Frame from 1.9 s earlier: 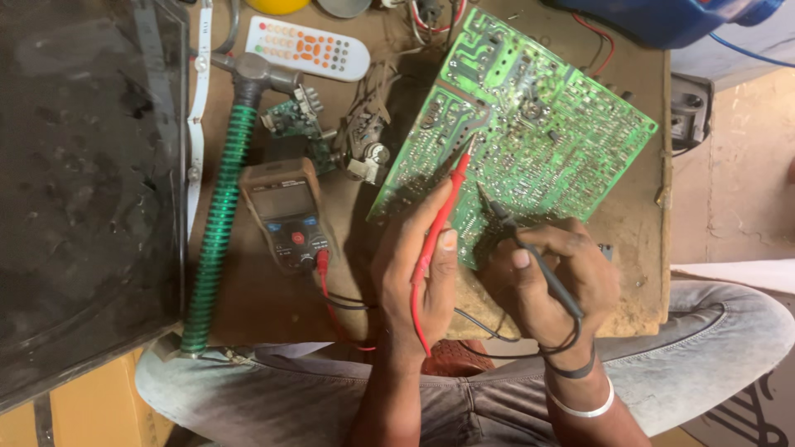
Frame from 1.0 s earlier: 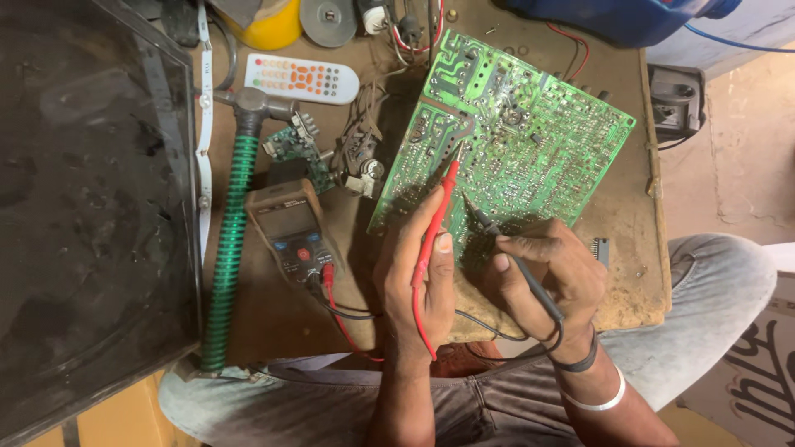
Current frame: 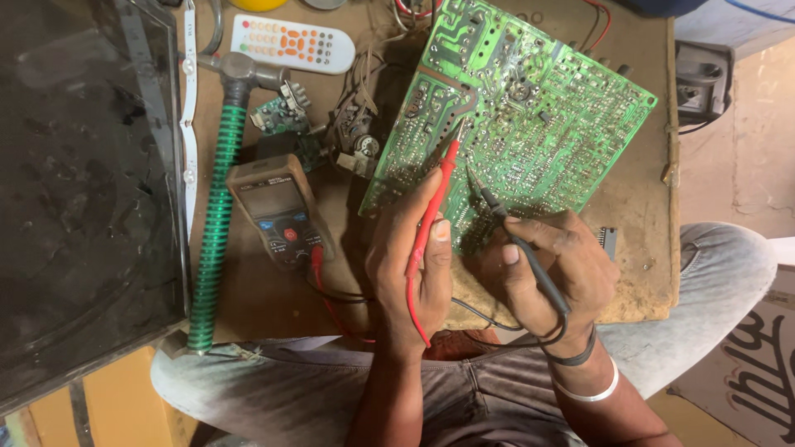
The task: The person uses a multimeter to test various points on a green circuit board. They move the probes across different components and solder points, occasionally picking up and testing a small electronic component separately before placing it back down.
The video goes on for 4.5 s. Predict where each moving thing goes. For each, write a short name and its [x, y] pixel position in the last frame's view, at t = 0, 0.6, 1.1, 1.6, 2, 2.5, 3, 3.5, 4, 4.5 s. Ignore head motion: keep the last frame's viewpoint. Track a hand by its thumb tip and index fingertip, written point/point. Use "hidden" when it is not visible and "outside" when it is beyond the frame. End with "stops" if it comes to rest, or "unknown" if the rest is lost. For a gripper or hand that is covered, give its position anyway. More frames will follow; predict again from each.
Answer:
red multimeter probe: [435, 201] [437, 200] [440, 199] [433, 194] [483, 195] [440, 191] [418, 194] [432, 193] [414, 210] [420, 217]
black multimeter probe: [518, 242] [545, 225] [540, 226] [552, 246] [460, 224] [414, 222] [393, 225] [406, 222] [384, 233] [428, 250]
left hand: [442, 221]/[431, 175] [445, 221]/[429, 176] [444, 222]/[430, 176] [445, 219]/[441, 184] [481, 244]/[476, 214] [420, 245]/[429, 220] [395, 238]/[404, 215] [413, 241]/[414, 216] [410, 240]/[397, 238] [463, 247]/[452, 224]
right hand: [509, 240]/[520, 223] [538, 230]/[551, 205] [533, 233]/[544, 209] [543, 249]/[580, 243] [489, 269]/[493, 247] [632, 197]/[638, 173] [592, 192]/[600, 201] [609, 210]/[619, 182] [602, 206]/[607, 197] [479, 246]/[490, 239]

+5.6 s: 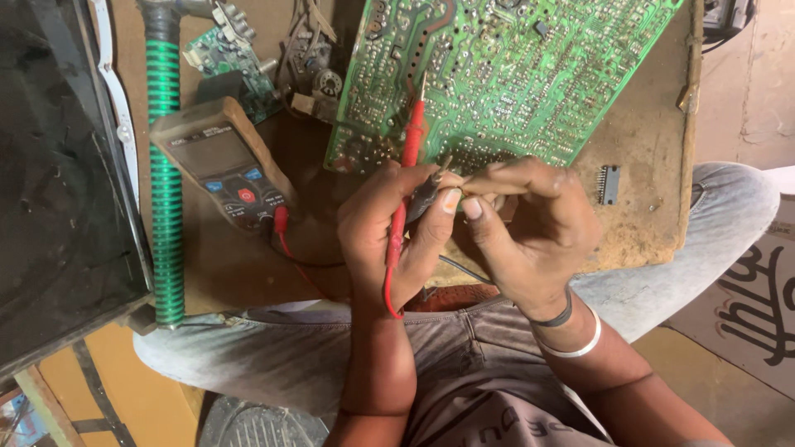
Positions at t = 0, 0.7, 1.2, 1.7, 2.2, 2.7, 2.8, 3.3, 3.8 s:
black multimeter probe: [421, 200] [421, 205] [427, 207] [431, 207] [432, 204] [450, 209] [454, 213] [420, 209] [414, 214]
left hand: [451, 191]/[437, 169] [452, 199]/[436, 175] [455, 197]/[438, 179] [460, 196]/[439, 180] [452, 188]/[435, 174] [459, 207]/[449, 181] [458, 220]/[445, 188] [451, 202]/[433, 177] [457, 210]/[441, 181]
right hand: [473, 197]/[504, 170] [469, 201]/[481, 195] [475, 199]/[480, 196] [477, 190]/[482, 188] [475, 189]/[478, 194] [479, 189]/[485, 195] [482, 191]/[485, 197] [471, 195]/[481, 191] [466, 194]/[479, 189]

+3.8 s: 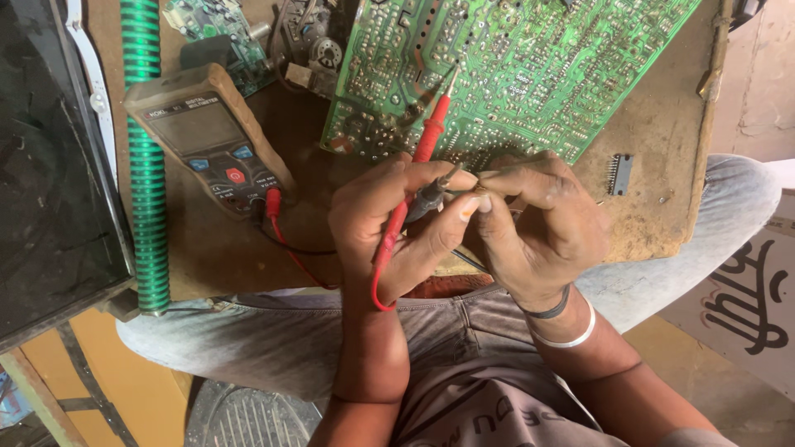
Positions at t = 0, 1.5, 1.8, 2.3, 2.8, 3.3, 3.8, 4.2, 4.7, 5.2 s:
red multimeter probe: [420, 159] [423, 156] [419, 150] [427, 149] [423, 160] [418, 159] [423, 166] [398, 161] [406, 162] [405, 158]
black multimeter probe: [425, 202] [431, 198] [430, 191] [443, 194] [438, 197] [435, 192] [448, 199] [419, 194] stops
left hand: [472, 200]/[456, 167] [463, 193]/[455, 169] [458, 183]/[445, 161] [467, 185]/[454, 170] [480, 195]/[458, 166] [468, 182]/[449, 159] [473, 192]/[458, 179] [451, 184]/[434, 173] [461, 190]/[448, 181] [454, 190]/[441, 185]
right hand: [481, 182]/[496, 177] [473, 179]/[497, 179] [472, 174]/[498, 175] [488, 187]/[498, 182] [491, 189]/[496, 183] [482, 180]/[499, 165] [514, 182]/[501, 180] [488, 198]/[514, 150] [471, 196]/[497, 173] [465, 202]/[490, 170]

